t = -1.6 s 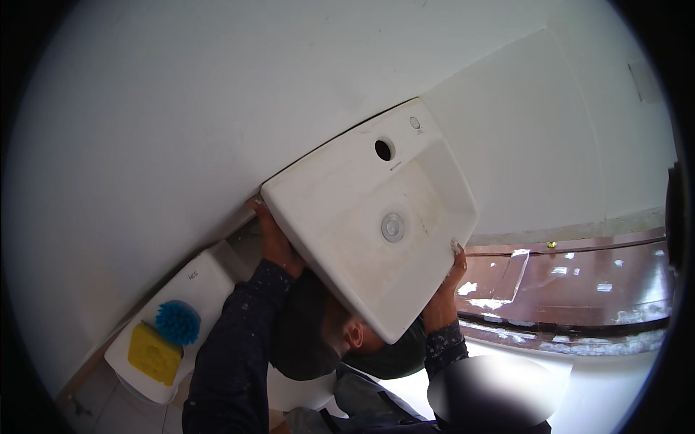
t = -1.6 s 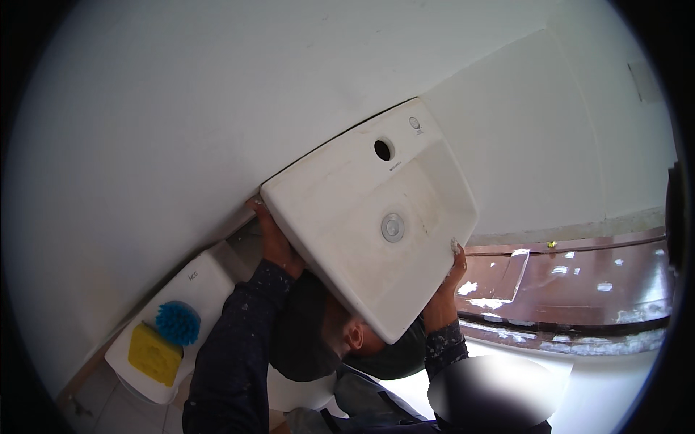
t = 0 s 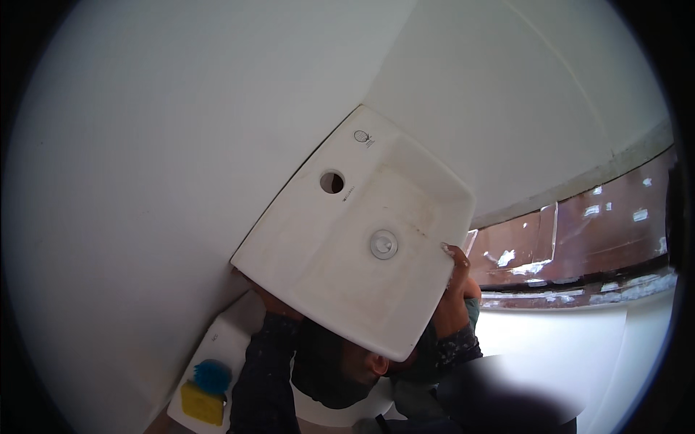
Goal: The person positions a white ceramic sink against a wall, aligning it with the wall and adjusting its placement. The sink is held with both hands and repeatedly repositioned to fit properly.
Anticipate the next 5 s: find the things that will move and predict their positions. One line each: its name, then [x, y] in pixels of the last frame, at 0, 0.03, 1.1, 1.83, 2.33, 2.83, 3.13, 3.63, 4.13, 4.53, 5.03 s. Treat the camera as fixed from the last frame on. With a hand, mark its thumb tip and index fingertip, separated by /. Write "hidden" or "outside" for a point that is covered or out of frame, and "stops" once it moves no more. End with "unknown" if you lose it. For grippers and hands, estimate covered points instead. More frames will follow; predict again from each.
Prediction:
left hand: [275, 269]/[280, 245] [270, 270]/[279, 245] [243, 271]/[274, 237] [238, 270]/[273, 236] [240, 270]/[274, 238] [240, 267]/[271, 233] stops
right hand: [453, 260]/[438, 245] [452, 257]/[436, 243] [457, 239]/[435, 230] [456, 242]/[435, 232] [458, 240]/[437, 231] [459, 239]/[433, 229] [458, 237]/[436, 226] [460, 233]/[438, 220] stops

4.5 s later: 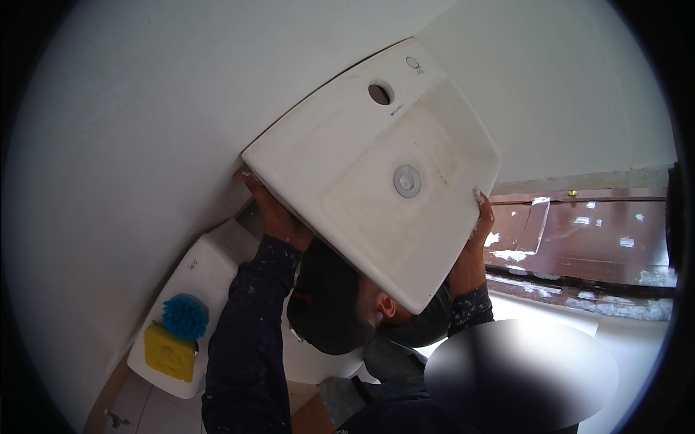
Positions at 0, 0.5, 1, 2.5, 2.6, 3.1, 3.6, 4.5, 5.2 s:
left hand: [232, 177]/[280, 148] [234, 178]/[280, 151] [235, 180]/[275, 152] [238, 196]/[268, 175] [241, 195]/[270, 173] [246, 197]/[269, 174] [240, 192]/[278, 167] [241, 188]/[277, 165] unknown
right hand: [480, 194]/[460, 179] [480, 194]/[460, 179] [486, 198]/[462, 184] [494, 203]/[466, 186] [494, 204]/[468, 188] [503, 210]/[468, 187] [494, 201]/[468, 187] stops

